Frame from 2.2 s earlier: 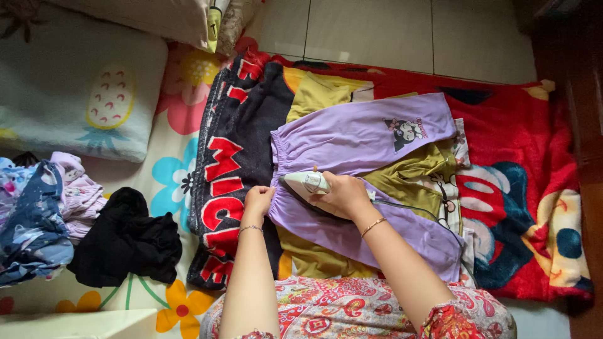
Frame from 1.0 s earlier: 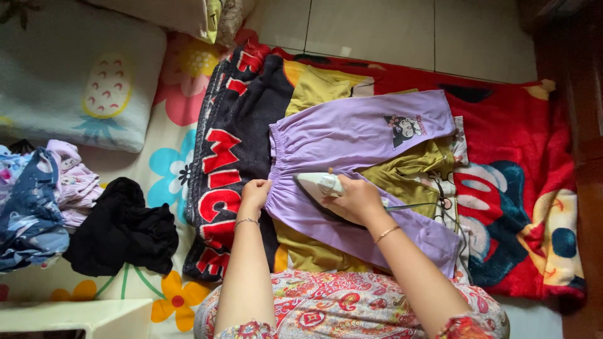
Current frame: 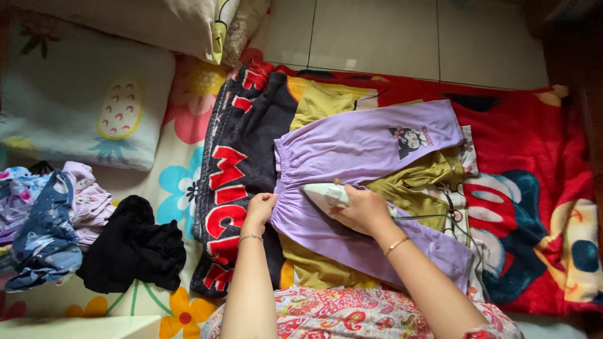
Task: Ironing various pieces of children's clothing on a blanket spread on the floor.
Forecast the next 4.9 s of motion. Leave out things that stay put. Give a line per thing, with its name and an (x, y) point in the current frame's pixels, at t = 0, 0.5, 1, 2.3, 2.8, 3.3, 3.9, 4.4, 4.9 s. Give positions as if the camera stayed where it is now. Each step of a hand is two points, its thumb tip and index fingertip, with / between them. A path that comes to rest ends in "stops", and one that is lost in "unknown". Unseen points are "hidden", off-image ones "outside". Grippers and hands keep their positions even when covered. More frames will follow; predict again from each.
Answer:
white electric clothes iron: (339, 203) (334, 203) (336, 177) (334, 149) (318, 160) (314, 159) (319, 181) (310, 158) (315, 182)
left hand: (276, 195)/(277, 197) (276, 194)/(276, 196) (281, 183)/(269, 183) (287, 160)/(282, 163) (285, 164)/(280, 168) (282, 164)/(280, 167) (283, 167)/(283, 171) stops
right hand: (328, 212)/(348, 197) (324, 211)/(339, 195) (322, 184)/(335, 162) (322, 151)/(340, 138) (305, 163)/(323, 151) (300, 158)/(320, 147) (306, 183)/(320, 170) (296, 154)/(317, 147) (301, 181)/(319, 170)

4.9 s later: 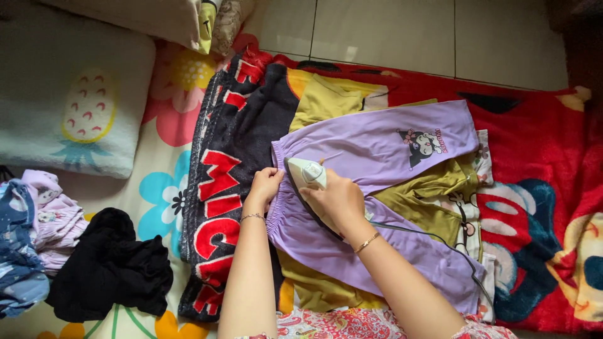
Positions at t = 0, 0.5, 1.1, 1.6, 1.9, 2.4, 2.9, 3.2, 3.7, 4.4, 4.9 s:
white electric clothes iron: (317, 190) (305, 162) (321, 196) (314, 164) (320, 174) (322, 194) (309, 168) (312, 192) (301, 160) (312, 181) (314, 177)
right hand: (302, 190)/(321, 177) (290, 157)/(314, 149) (305, 190)/(329, 187) (298, 153)/(324, 155) (305, 168)/(327, 164) (306, 188)/(326, 181) (294, 162)/(314, 153) (293, 190)/(316, 180) (284, 155)/(309, 151) (295, 173)/(313, 168) (297, 168)/(319, 164)

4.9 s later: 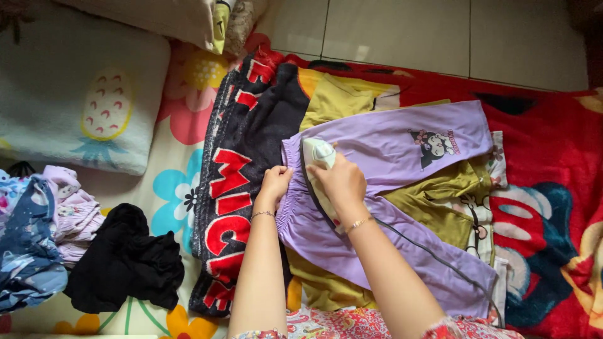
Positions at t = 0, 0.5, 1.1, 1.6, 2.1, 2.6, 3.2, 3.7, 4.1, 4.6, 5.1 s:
white electric clothes iron: (326, 177) (336, 173) (339, 184) (335, 166) (334, 190) (326, 166) (332, 194) (326, 164) (332, 197) (323, 165) (330, 193)
right hand: (309, 168)/(332, 164) (320, 161)/(341, 164) (323, 174)/(346, 172) (319, 153)/(342, 155) (318, 184)/(339, 178) (310, 157)/(336, 154) (316, 188)/(340, 184) (310, 154)/(336, 153) (315, 191)/(340, 189) (308, 157)/(332, 154) (313, 190)/(339, 188)

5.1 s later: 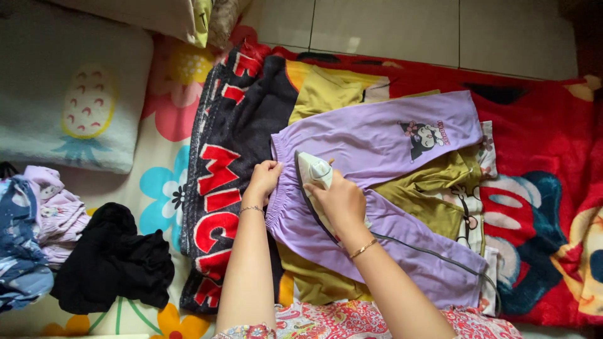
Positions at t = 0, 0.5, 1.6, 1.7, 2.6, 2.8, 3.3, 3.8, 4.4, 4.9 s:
white electric clothes iron: (322, 189) (310, 156) (310, 179) (312, 189) (323, 203) (321, 201) (323, 206) (327, 210) (320, 201) (332, 205)
left hand: (282, 164)/(281, 168) (282, 162)/(281, 165) (281, 208)/(271, 204) (278, 206)/(274, 205) (280, 204)/(279, 206) (280, 204)/(279, 207) (278, 204)/(277, 207) (278, 201)/(276, 204) (282, 201)/(269, 196) (278, 193)/(271, 196)
right hand: (306, 186)/(331, 184) (292, 149)/(318, 146) (292, 174)/(311, 165) (295, 184)/(311, 170) (313, 210)/(329, 193) (310, 209)/(326, 191) (313, 214)/(330, 197) (317, 217)/(327, 198) (311, 206)/(323, 190) (325, 212)/(329, 192)

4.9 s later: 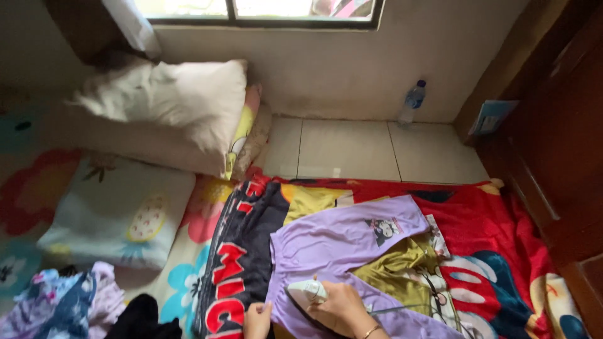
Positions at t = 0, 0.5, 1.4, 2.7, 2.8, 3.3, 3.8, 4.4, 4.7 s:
white electric clothes iron: (317, 302) (319, 305) (325, 303) (312, 292) (319, 298) (299, 294) (331, 312) (320, 318) (324, 319)
right hand: (310, 309)/(313, 289) (314, 316)/(315, 286) (317, 312)/(319, 281) (302, 298)/(314, 279) (309, 305)/(320, 283) (289, 304)/(297, 282) (325, 323)/(329, 297) (311, 327)/(324, 308) (315, 330)/(327, 310)

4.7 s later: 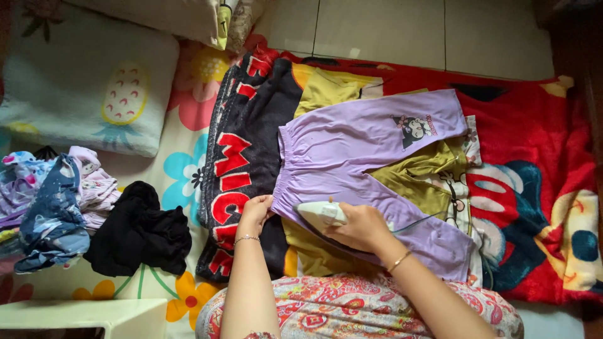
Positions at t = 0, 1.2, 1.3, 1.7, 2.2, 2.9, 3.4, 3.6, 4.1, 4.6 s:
white electric clothes iron: (334, 222) (354, 201) (352, 206) (372, 211) (353, 205) (345, 195) (342, 172) stops
left hand: (273, 197)/(276, 198) (272, 199)/(276, 199) (273, 199)/(276, 199) (272, 198)/(275, 199) (270, 198)/(274, 199) (272, 200)/(276, 204) (298, 142)/(299, 137) (310, 140)/(307, 135) (293, 131)/(291, 133) (207, 123)/(207, 127)
right hand: (325, 232)/(339, 214) (338, 200)/(358, 191) (340, 209)/(354, 197) (357, 210)/(378, 203) (341, 207)/(359, 197) (333, 196)/(350, 185) (325, 166)/(348, 168) (324, 169)/(347, 170) stops

